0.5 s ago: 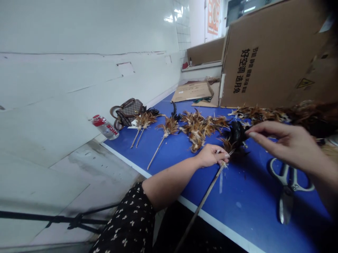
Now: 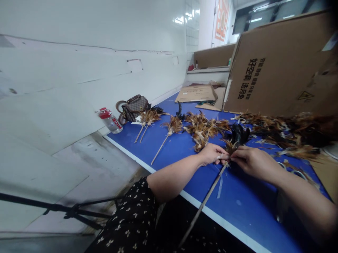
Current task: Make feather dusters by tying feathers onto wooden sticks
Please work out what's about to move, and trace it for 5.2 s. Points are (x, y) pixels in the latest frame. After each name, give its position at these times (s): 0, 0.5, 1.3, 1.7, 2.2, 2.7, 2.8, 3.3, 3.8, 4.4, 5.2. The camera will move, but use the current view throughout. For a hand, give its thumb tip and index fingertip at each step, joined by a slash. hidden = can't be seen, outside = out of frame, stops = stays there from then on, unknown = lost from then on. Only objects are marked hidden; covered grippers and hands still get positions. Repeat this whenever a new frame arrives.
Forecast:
long wooden stick with black and brown feathers: (228, 159) (227, 161) (231, 162) (230, 161) (231, 161) (225, 157) (225, 156) (226, 159) (222, 159) (220, 161) (224, 159)
thin white plastic string: (222, 172) (221, 179) (232, 180) (231, 180) (231, 180) (225, 170) (227, 169) (229, 171) (223, 169) (219, 170) (221, 167)
left hand: (235, 158)/(229, 157) (232, 162)/(229, 160) (234, 162)/(236, 164) (232, 161)/(233, 164) (230, 160)/(231, 162) (220, 154)/(220, 155) (221, 155)/(220, 155) (230, 149)/(223, 148) (222, 137)/(214, 143) (221, 142)/(212, 143) (232, 152)/(230, 150)
right hand: (234, 158)/(231, 160) (229, 155)/(227, 154) (234, 159)/(234, 160) (234, 157)/(232, 158) (235, 159)/(236, 161) (235, 162)/(242, 165) (234, 160)/(237, 163) (231, 149)/(235, 157) (226, 151)/(233, 159) (225, 154)/(232, 162) (225, 154)/(224, 158)

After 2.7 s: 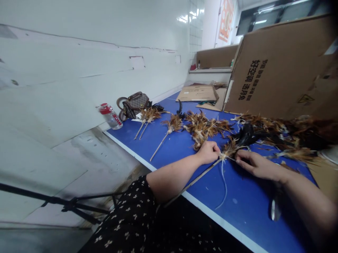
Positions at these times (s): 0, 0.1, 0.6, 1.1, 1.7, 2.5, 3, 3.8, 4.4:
thin white plastic string: (223, 169) (224, 168) (227, 170) (221, 168) (217, 169) (219, 165) (223, 166) (224, 162) (228, 162)
left hand: (219, 154)/(219, 154) (219, 154)/(219, 155) (229, 148)/(222, 148) (221, 137)/(213, 142) (220, 142)/(211, 142) (230, 151)/(228, 150) (231, 158)/(227, 155) (231, 154)/(222, 151) (231, 162)/(228, 159)
right hand: (233, 162)/(239, 165) (232, 159)/(235, 162) (229, 148)/(233, 157) (224, 151)/(231, 159) (224, 153)/(230, 161) (224, 153)/(222, 157) (228, 149)/(228, 155) (231, 147)/(230, 152) (233, 146)/(230, 151)

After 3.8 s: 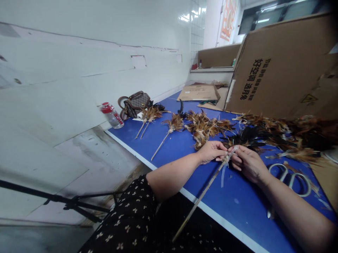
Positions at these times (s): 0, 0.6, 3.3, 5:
thin white plastic string: (226, 162) (229, 162) (247, 160) (227, 156)
left hand: (233, 154)/(224, 151) (233, 162)/(229, 159) (230, 153)/(224, 152) (225, 155)/(225, 153)
right hand: (233, 147)/(231, 152) (235, 146)/(232, 151) (264, 153)/(267, 149) (227, 156)/(229, 159)

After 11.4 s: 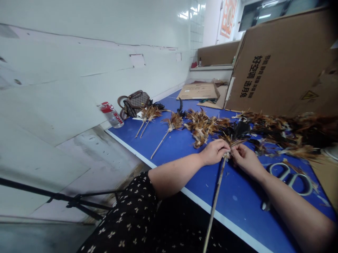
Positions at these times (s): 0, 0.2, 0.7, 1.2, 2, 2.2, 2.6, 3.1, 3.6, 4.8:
thin white plastic string: (228, 154) (227, 154) (227, 152) (229, 149) (226, 153) (225, 153) (225, 147) (225, 149) (223, 152) (225, 152)
left hand: (230, 150)/(229, 152) (229, 151)/(229, 153) (232, 150)/(226, 150) (229, 150)/(225, 149) (229, 150)/(225, 150) (230, 152)/(227, 151) (228, 153)/(226, 153) (229, 151)/(225, 151) (225, 147)/(222, 149) (224, 154)/(223, 154)
right hand: (228, 147)/(232, 151) (228, 148)/(232, 151) (230, 147)/(232, 152) (235, 151)/(237, 148) (230, 153)/(230, 152) (231, 153)/(231, 152) (228, 151)/(227, 148) (229, 153)/(229, 151) (227, 155)/(222, 153) (225, 152)/(226, 155)

